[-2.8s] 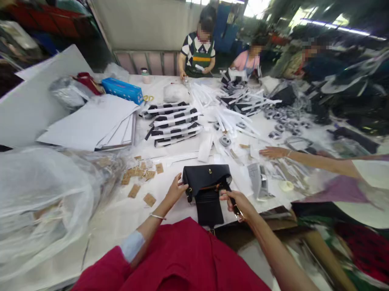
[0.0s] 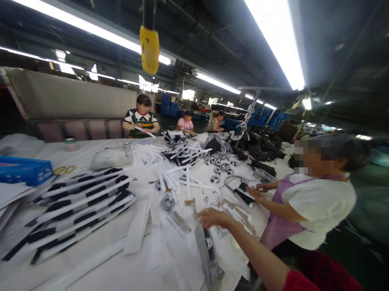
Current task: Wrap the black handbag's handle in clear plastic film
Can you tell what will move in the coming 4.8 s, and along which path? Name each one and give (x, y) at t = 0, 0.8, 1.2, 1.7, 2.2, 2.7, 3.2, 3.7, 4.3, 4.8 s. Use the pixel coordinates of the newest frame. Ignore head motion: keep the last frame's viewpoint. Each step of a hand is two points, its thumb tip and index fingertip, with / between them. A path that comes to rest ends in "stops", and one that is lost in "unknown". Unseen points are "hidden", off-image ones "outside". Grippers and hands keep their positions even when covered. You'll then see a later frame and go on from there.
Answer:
stack of white wrapping sheets: (137, 226) (137, 226) (137, 226) (137, 226) (137, 226) (137, 226) (137, 228) (149, 208) (146, 209) (143, 210)
right hand: (200, 221)/(200, 216) outside unknown

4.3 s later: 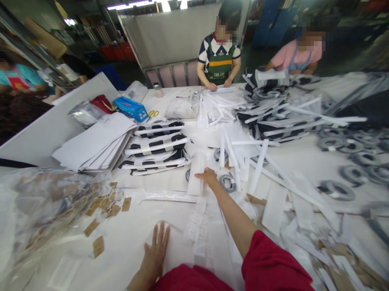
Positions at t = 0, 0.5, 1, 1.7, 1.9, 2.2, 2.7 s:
stack of white wrapping sheets: (196, 176) (194, 175) (202, 191) (208, 226) stops
coiled strap in plastic film: (189, 175) (189, 175) (189, 175) (192, 177) (210, 175) (228, 183) (229, 186)
left hand: (159, 252)/(171, 229) (160, 252)/(170, 228) (163, 252)/(172, 227) (160, 247)/(171, 227) (160, 244)/(171, 227) (159, 243)/(171, 227) (159, 246)/(171, 229)

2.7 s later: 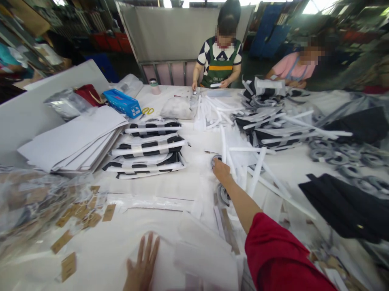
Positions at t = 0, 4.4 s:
coiled strap in plastic film: (218, 162) (194, 192)
left hand: (145, 264)/(160, 244) outside
right hand: (216, 166)/(214, 160) outside/(146, 273)

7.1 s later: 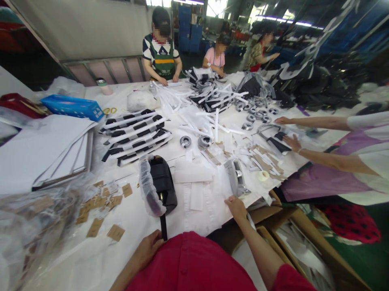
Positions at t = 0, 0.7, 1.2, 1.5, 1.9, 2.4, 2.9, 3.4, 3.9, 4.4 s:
clear plastic film sleeve: (222, 207) (196, 213) (177, 227) (179, 227) (180, 227) (179, 229) (181, 206) (180, 206) (177, 216) (174, 239)
left hand: (163, 239)/(163, 242) (194, 214)/(196, 207) (182, 208)/(182, 215) (184, 208)/(184, 215) (186, 211)/(186, 215) (186, 214)/(185, 216) (187, 210)/(187, 212) (186, 207)/(185, 211) (179, 219)/(177, 225) (172, 244)/(171, 247)
right hand: (227, 201)/(228, 204) (197, 212)/(202, 216) (214, 196)/(213, 189) (214, 194)/(214, 186) (225, 181)/(223, 180) (221, 183)/(221, 179) (222, 183)/(219, 181) (217, 179)/(220, 179) (196, 202)/(195, 201) (166, 240)/(168, 233)

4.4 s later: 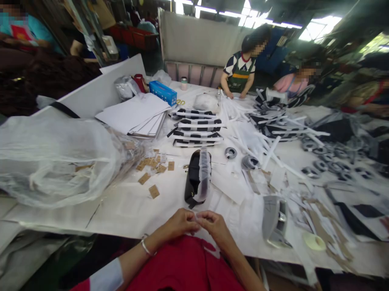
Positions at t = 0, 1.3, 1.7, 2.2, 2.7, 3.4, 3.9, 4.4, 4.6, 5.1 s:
clear plastic film sleeve: (201, 226) (167, 225) (171, 230) (172, 225) (182, 222) (190, 212) (191, 207) (196, 209) (196, 214) (193, 214)
left hand: (198, 229)/(195, 231) (164, 222)/(163, 228) (168, 228)/(164, 236) (171, 228)/(169, 233) (182, 214)/(182, 221) (192, 201)/(192, 203) (191, 204)/(188, 205) (190, 207)/(195, 205) (192, 213)/(197, 208) (189, 214)/(194, 213)
right hand: (196, 222)/(196, 219) (187, 210)/(187, 215) (182, 209)/(184, 213) (181, 213)/(182, 215) (194, 205)/(196, 210) (196, 205)/(197, 207) (194, 200)/(194, 208) stops

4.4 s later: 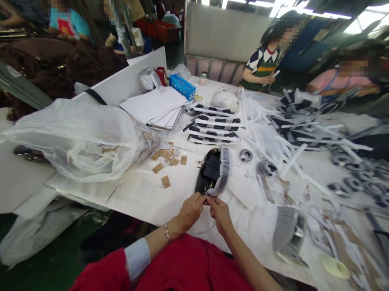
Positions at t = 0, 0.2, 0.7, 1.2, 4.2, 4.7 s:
black handbag with film-wrapped handle: (213, 171) (212, 173) (210, 173) (212, 173) (215, 181) (213, 181)
clear plastic film sleeve: (206, 205) (206, 210) (203, 209) (201, 210) (199, 218) (198, 220)
left hand: (200, 203)/(206, 202) (202, 209)/(207, 204) (199, 209)/(204, 209) (206, 217)/(204, 216) (208, 203)/(204, 205) (208, 203)/(204, 205)

